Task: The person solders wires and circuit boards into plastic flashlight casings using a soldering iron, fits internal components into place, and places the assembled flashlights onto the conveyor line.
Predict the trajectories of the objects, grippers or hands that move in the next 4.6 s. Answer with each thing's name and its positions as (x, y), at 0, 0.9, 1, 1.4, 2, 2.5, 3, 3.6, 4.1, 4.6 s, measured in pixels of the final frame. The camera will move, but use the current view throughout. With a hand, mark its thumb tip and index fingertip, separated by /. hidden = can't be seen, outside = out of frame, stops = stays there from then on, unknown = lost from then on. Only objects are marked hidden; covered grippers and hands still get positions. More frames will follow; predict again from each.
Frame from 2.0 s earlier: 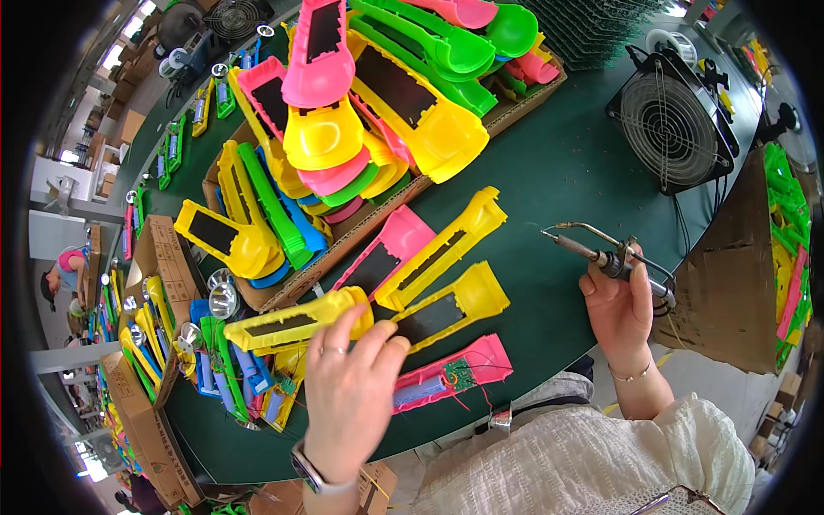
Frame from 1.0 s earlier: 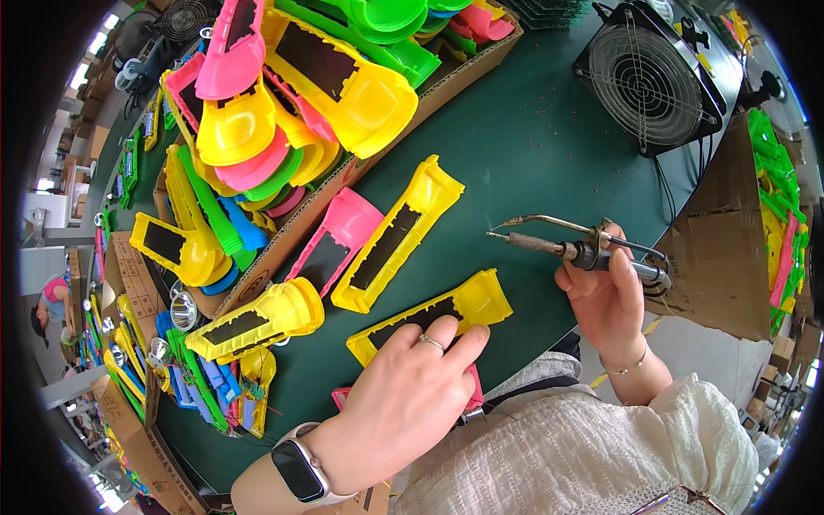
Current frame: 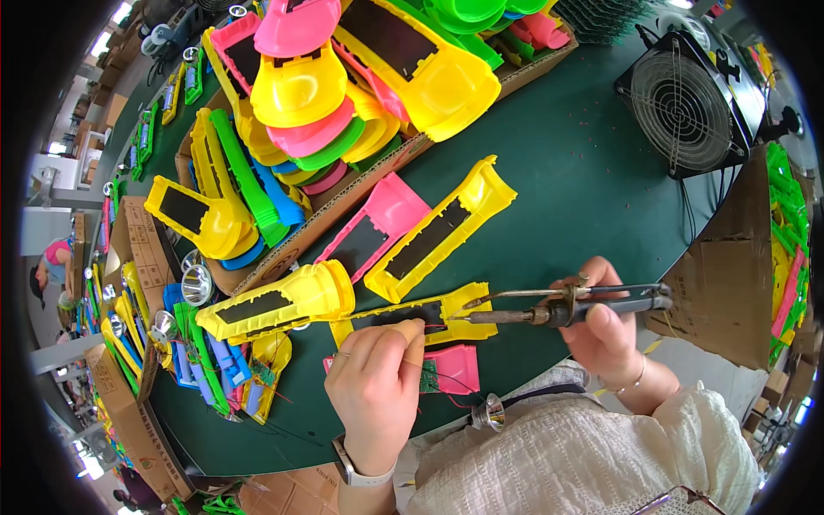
soldering iron with solder feeder: (564, 310) (550, 306) (548, 309) (540, 312) (557, 289) (574, 271) (564, 306) (510, 314) (486, 320) (479, 319)
right hand: (599, 307)/(583, 287) (553, 313)/(563, 295) (550, 317)/(562, 296) (545, 317)/(558, 297) (585, 285)/(575, 271) (616, 272)/(593, 256) (599, 315)/(584, 284) (518, 318)/(527, 296) (484, 332)/(496, 308) (477, 332)/(489, 307)

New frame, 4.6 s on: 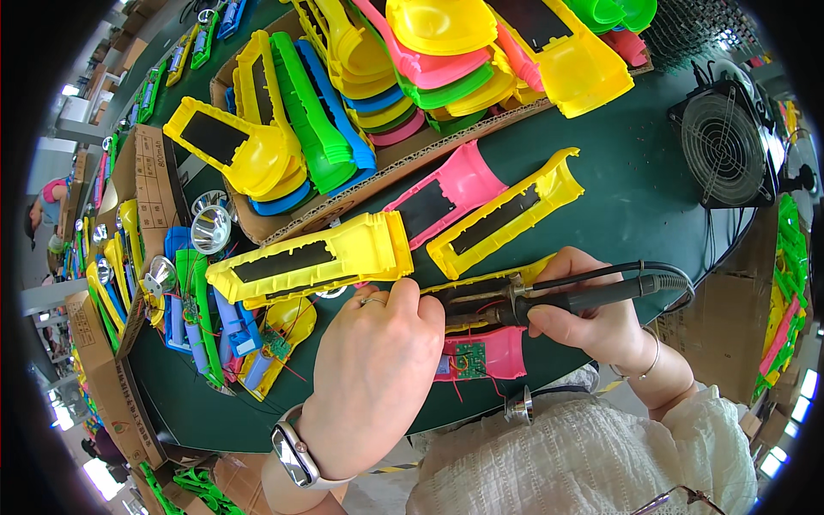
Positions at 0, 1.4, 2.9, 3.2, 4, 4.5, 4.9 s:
soldering iron with solder feeder: (530, 308) (622, 306) (565, 375) (585, 362) (587, 357) (591, 349) (590, 356)
left hand: (409, 336)/(411, 329) (418, 397)/(436, 385) (441, 386)/(442, 383) (442, 383)/(443, 381) (445, 374)/(441, 370) (407, 427)/(407, 418) (444, 388)/(455, 385)
right hand: (530, 321)/(541, 297) (657, 307)/(638, 289) (567, 389)/(581, 367) (595, 376)/(595, 352) (599, 366)/(599, 346) (614, 354)/(609, 335) (602, 364)/(605, 341)

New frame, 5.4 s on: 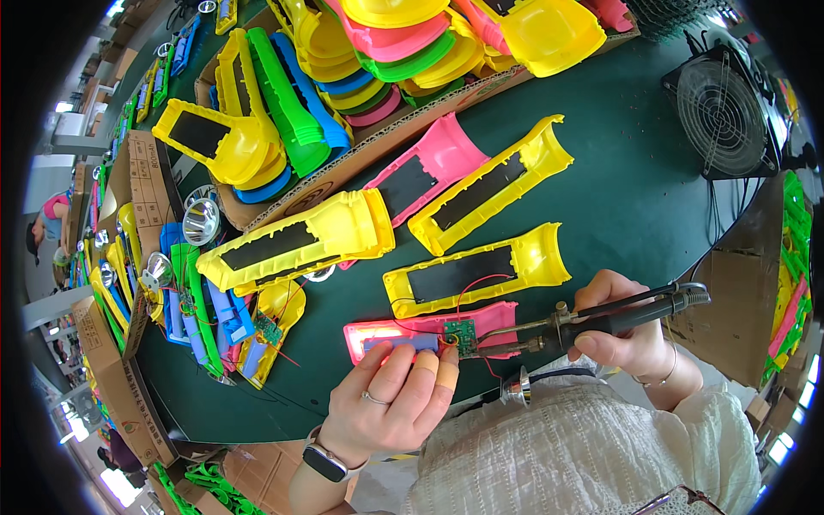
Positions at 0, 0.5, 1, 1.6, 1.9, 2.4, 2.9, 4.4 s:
soldering iron with solder feeder: (569, 333) (573, 329) (582, 336) (593, 343) (615, 311) (666, 265) (657, 237) (663, 252)
yellow flashlight casing with solar panel: (475, 273) (475, 273) (475, 273) (475, 273) (475, 273) (492, 288) (452, 323) hidden
pink flashlight casing with battery and circuit board: (433, 336) (433, 336) (433, 336) (433, 336) (433, 336) (433, 336) (481, 338) hidden
yellow flashlight casing with solar panel: (295, 241) (295, 241) (295, 241) (295, 241) (295, 241) (312, 271) (343, 281) (343, 281)
left hand: (431, 372)/(446, 358) (432, 374)/(445, 358) (428, 369)/(443, 356) (429, 367)/(444, 356) (430, 364)/(443, 355) (426, 314)/(434, 283) (413, 360)/(407, 320) (157, 134)/(136, 132)
right hand: (578, 346)/(587, 321) (585, 336)/(591, 312) (592, 347)/(596, 321) (604, 359)/(610, 327) (644, 317)/(631, 291) (699, 267)/(678, 257) (676, 237)/(666, 221) (674, 258)/(670, 232)

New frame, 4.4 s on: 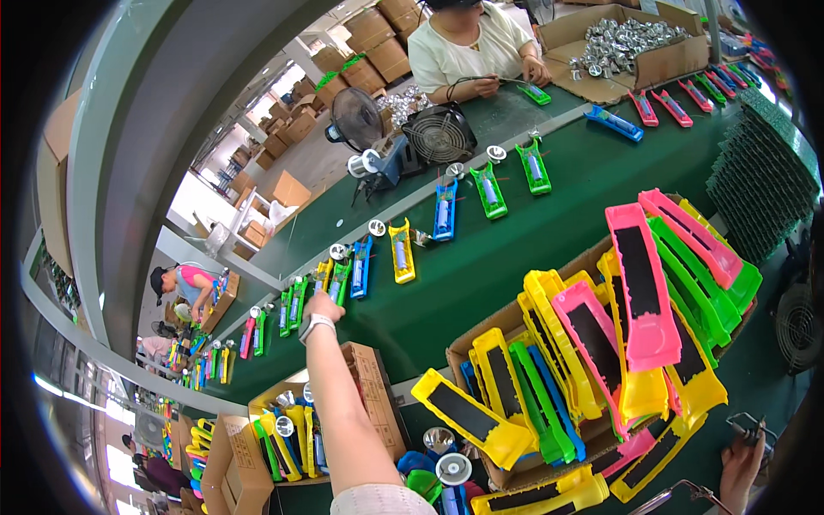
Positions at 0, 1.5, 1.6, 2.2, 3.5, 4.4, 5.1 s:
soldering iron with solder feeder: (752, 435) (732, 441) (728, 446) (693, 479) (693, 491) (720, 474) (677, 503)
left hand: (342, 312)/(318, 298) outside outside outside outside outside outside
right hand: (759, 437)/(760, 416) (749, 439)/(743, 432) (746, 443)/(741, 435) (715, 474)/(706, 465) (689, 504)/(699, 486) (742, 473)/(731, 458) (686, 509)/(688, 490)

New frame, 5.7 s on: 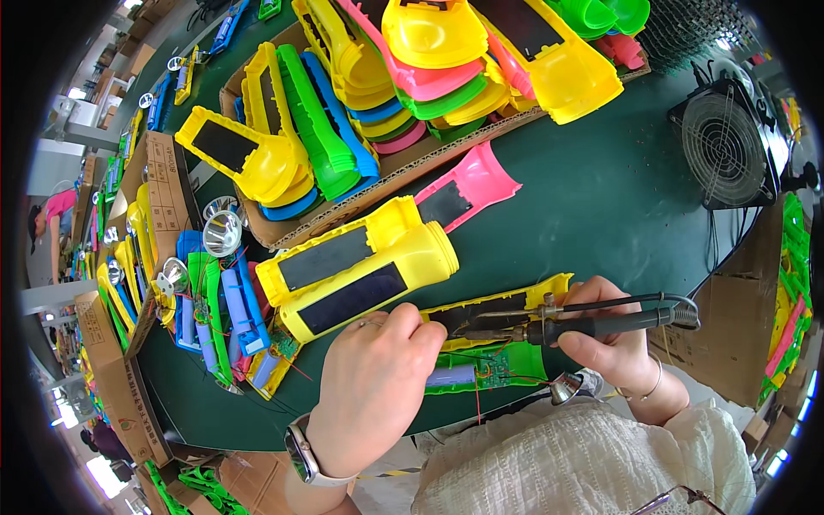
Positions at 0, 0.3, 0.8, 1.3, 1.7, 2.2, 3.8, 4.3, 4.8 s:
soldering iron with solder feeder: (551, 331) (542, 339) (537, 340) (594, 309) (614, 305) (616, 319) (581, 359) stops
green flashlight casing with battery and circuit board: (476, 370) (476, 370) (476, 370) (476, 370) (476, 370) (472, 338) (484, 331) stops
left hand: (424, 350)/(425, 344) (420, 343)/(424, 337) (420, 344)/(424, 339) (421, 342)/(423, 338) (437, 383)/(432, 371) (462, 376)/(477, 371) unknown
right hand: (559, 344)/(566, 314) (546, 352)/(557, 328) (541, 355)/(553, 330) (617, 316)/(614, 293) (639, 314)/(629, 291) (640, 332)/(627, 307) (582, 375)/(595, 355) (594, 368)/(601, 347) (589, 370)/(598, 350)

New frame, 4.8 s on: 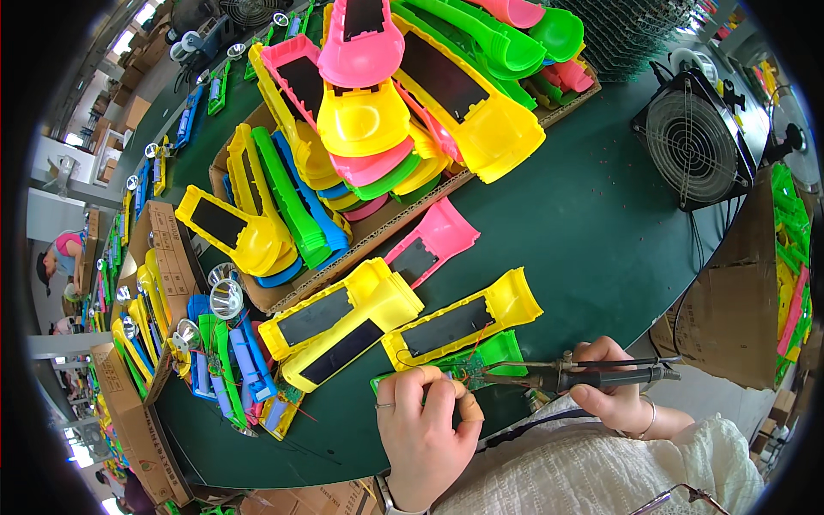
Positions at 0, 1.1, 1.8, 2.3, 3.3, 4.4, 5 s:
soldering iron with solder feeder: (566, 380) (570, 338) (577, 332) (579, 340) (584, 349) (569, 359) (633, 298)
green flashlight casing with battery and circuit board: (453, 367) (453, 367) (453, 367) (453, 367) (463, 369) (460, 368) (476, 370)
left hand: (456, 401)/(454, 399) (453, 390)/(450, 388) (414, 448)/(424, 447) (450, 408)/(452, 417) (455, 398)/(450, 398) (452, 402)/(464, 391) (454, 391)/(457, 375)
right hand: (572, 392)/(581, 372) (590, 341)/(583, 322) (601, 337)/(590, 318) (602, 342)/(592, 321) (606, 352)/(596, 331) (578, 368)/(582, 347) (655, 305)/(645, 291)

